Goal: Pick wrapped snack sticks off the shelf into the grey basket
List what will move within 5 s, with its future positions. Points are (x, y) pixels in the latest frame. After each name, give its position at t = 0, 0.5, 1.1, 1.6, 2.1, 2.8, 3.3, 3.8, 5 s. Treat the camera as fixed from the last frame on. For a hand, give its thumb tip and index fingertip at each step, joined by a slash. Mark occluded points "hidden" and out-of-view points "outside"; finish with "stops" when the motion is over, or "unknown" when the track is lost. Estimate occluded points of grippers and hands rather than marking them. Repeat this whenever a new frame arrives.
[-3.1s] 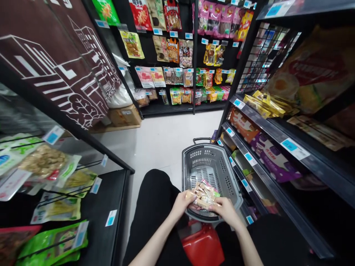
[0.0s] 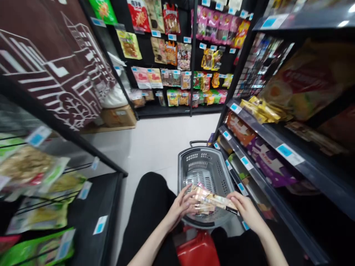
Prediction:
beige wrapped snack stick: (217, 200) (207, 206) (193, 228) (209, 212) (210, 199) hidden hidden hidden hidden
beige wrapped snack stick: hidden hidden hidden hidden hidden hidden (309, 133) (271, 158) (202, 223)
left hand: (190, 203)/(192, 185) (197, 209)/(197, 204) (206, 221)/(205, 225) (198, 216)/(201, 212) (194, 199)/(195, 202) (193, 202)/(193, 209) unknown
right hand: (232, 197)/(227, 202) (218, 213)/(217, 203) (205, 214)/(206, 206) (224, 197)/(223, 197) (225, 198)/(223, 204) (278, 171)/(274, 168) (319, 143)/(323, 141) (302, 166)/(291, 172) (214, 218)/(213, 214)

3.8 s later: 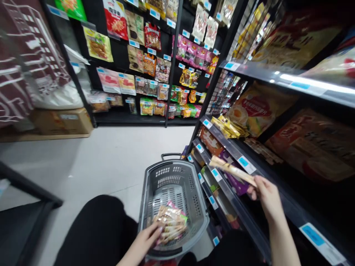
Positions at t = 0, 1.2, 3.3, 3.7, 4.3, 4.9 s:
beige wrapped snack stick: (234, 171) (167, 254) hidden hidden hidden hidden
beige wrapped snack stick: hidden hidden (260, 150) (271, 160) (174, 227) (174, 233)
right hand: (254, 177)/(249, 182) (182, 244)/(182, 239) (262, 159)/(263, 160) (279, 164)/(282, 163) (185, 221)/(188, 212) (187, 232)/(188, 224)

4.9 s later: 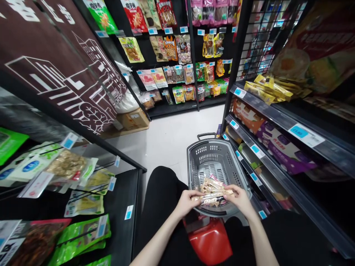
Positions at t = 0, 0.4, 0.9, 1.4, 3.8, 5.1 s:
beige wrapped snack stick: (213, 196) (215, 196) (210, 188) (213, 195) hidden hidden
beige wrapped snack stick: hidden hidden hidden hidden (243, 145) (213, 194)
left hand: (203, 200)/(204, 197) (204, 199)/(205, 197) (196, 190)/(201, 187) (205, 196)/(207, 197) (188, 185)/(198, 177) (201, 192)/(202, 190)
right hand: (224, 197)/(225, 191) (224, 193)/(226, 191) (232, 187)/(227, 185) (224, 192)/(221, 191) (277, 153)/(271, 160) (228, 191)/(226, 189)

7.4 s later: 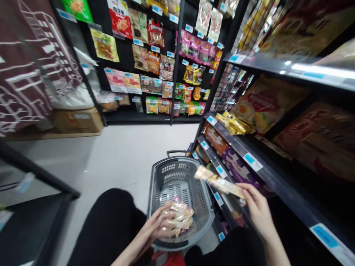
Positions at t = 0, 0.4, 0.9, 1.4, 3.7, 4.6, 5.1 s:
beige wrapped snack stick: (221, 184) (177, 224) (178, 225) (178, 218) hidden hidden hidden
beige wrapped snack stick: hidden hidden hidden hidden (206, 197) (178, 237) (180, 225)
left hand: (162, 218)/(170, 206) (169, 235)/(169, 224) (169, 228)/(168, 226) (166, 224)/(170, 217) (162, 212)/(169, 218) (175, 247)/(173, 246) (168, 225)/(170, 226)
right hand: (243, 191)/(236, 187) (187, 228)/(187, 220) (189, 222)/(189, 220) (198, 216)/(192, 214) (222, 198)/(219, 204) (182, 237)/(184, 234) (201, 215)/(197, 214)

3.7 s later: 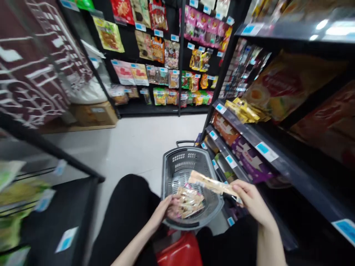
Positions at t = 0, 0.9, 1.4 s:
beige wrapped snack stick: (215, 185) (188, 219) (190, 209)
left hand: (173, 197)/(179, 203) (186, 228)/(184, 226) (179, 208)/(181, 209)
right hand: (232, 188)/(229, 193) (192, 220)/(194, 217) (210, 202)/(206, 200)

